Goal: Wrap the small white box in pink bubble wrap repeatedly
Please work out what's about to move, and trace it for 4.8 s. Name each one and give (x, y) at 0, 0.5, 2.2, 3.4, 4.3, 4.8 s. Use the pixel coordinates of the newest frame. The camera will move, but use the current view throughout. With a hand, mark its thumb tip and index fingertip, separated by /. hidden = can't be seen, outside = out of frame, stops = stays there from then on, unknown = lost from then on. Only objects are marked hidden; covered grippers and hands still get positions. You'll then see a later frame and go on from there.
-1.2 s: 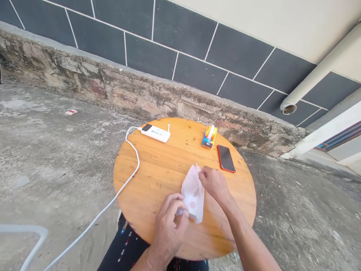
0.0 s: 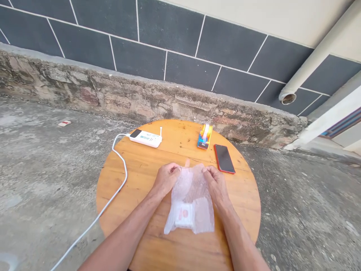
pink bubble wrap sheet: (190, 199) (189, 197) (186, 182) (183, 205) stops
left hand: (180, 169)/(181, 175) (187, 176)/(179, 177) (178, 179)/(174, 196) (158, 210)/(164, 208) (156, 209)/(165, 202) (156, 209)/(165, 202)
right hand: (204, 170)/(204, 177) (208, 170)/(207, 175) (199, 201)/(193, 210) (220, 241)/(212, 234) (214, 237)/(209, 228) (190, 210)/(197, 184)

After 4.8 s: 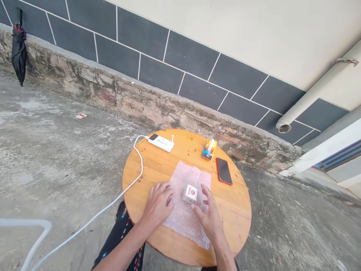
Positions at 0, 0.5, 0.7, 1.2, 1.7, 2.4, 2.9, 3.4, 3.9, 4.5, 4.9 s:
small white box with red logo: (190, 194) (195, 193) (210, 194) (223, 201) (226, 199) stops
left hand: (169, 200)/(175, 195) (168, 199)/(176, 195) (168, 199)/(175, 195) (168, 200)/(174, 194) (181, 194)/(188, 188) (179, 193)/(186, 188) (177, 189)/(182, 184) stops
right hand: (196, 204)/(202, 185) (195, 196)/(199, 182) (209, 196)/(214, 185) (219, 202)/(220, 193) (194, 201)/(191, 189) (208, 222)/(209, 209) (234, 205)/(239, 201) (195, 191)/(192, 185) (190, 174)/(189, 170) (228, 200)/(235, 190) (225, 202)/(231, 193)

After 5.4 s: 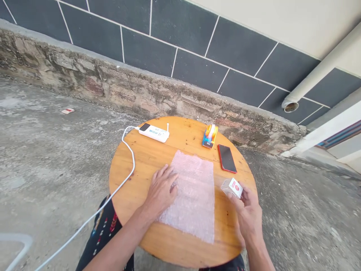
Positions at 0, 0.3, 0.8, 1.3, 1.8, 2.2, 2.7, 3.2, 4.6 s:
pink bubble wrap sheet: (190, 195) (190, 195) (190, 195) (190, 195) (186, 190) (188, 187) (190, 189) (190, 198) (193, 187)
small white box with red logo: (232, 189) (195, 186) (190, 186) (190, 185) (190, 186) (190, 186) (190, 186) (190, 186) (186, 202)
left hand: (173, 186)/(178, 176) (174, 185)/(178, 176) (173, 185)/(178, 177) (174, 185)/(178, 176) (171, 179)/(176, 174) (182, 214)/(188, 198) (172, 213)/(186, 208) (165, 220)/(177, 223) (182, 191)/(184, 191)
right hand: (228, 192)/(237, 182) (195, 193)/(199, 177) (191, 193)/(194, 177) (191, 193)/(195, 175) (189, 228)/(184, 228) (196, 221)/(191, 226) (197, 223)/(191, 228) (203, 240)/(198, 240) (193, 217)/(187, 204)

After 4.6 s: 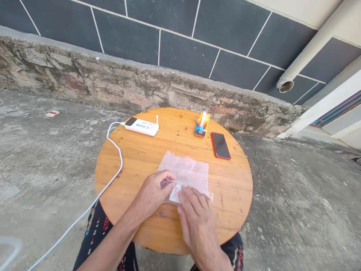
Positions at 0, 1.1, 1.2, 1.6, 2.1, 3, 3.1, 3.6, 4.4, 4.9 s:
pink bubble wrap sheet: (184, 178) (182, 179) (182, 179) (182, 179) (186, 177) (189, 177) (189, 176) (190, 183) stops
small white box with red logo: (177, 193) (177, 192) (176, 192) (177, 193) (175, 191) (184, 196) stops
left hand: (173, 183)/(175, 182) (160, 184)/(154, 193) (160, 184)/(156, 189) (163, 185)/(163, 187) (170, 184)/(169, 190) (173, 202)/(184, 201) (170, 207)/(184, 201) (174, 201)/(185, 201) (173, 202)/(185, 202) (173, 202)/(184, 203)
right hand: (184, 207)/(177, 195) (184, 202)/(176, 193) (184, 202)/(176, 193) (184, 201)/(175, 190) (182, 199)/(171, 189) (187, 201)/(181, 183) (186, 201)/(182, 183) (192, 206)/(190, 186) (207, 198)/(207, 191) (205, 199)/(205, 201)

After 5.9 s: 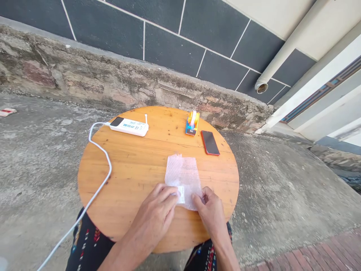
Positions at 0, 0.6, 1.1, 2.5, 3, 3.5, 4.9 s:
pink bubble wrap sheet: (183, 181) (181, 178) (177, 174) (177, 178) stops
right hand: (195, 194)/(200, 203) (188, 191)/(189, 194) (184, 198)/(178, 193) (183, 203)/(187, 181) (184, 204)/(187, 182) (189, 173)/(178, 174) (181, 173)/(175, 178)

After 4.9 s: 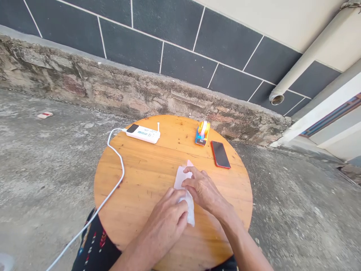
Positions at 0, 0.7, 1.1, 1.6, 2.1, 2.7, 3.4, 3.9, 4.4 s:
pink bubble wrap sheet: (185, 190) (186, 190) (187, 192) (187, 194) (185, 210) (185, 205) (185, 199) (185, 196) (185, 206)
small white box with red logo: (187, 211) (189, 211) (190, 212) (189, 214) (184, 229) (185, 217) (186, 203) (185, 199) (185, 208)
left hand: (182, 209)/(187, 219) (182, 209)/(187, 220) (181, 211)/(185, 222) (182, 215)/(184, 225) (185, 245)/(195, 225) (182, 221)/(188, 216) (179, 211)/(182, 190) (180, 193)/(181, 193) (177, 203)/(180, 200)
right hand: (190, 185)/(184, 190) (199, 199)/(190, 195) (187, 230)/(189, 200) (192, 224)/(186, 206) (191, 229)/(184, 217) (189, 223)/(185, 204) (186, 215)/(185, 206) (189, 198)/(188, 189) (199, 212)/(192, 199)

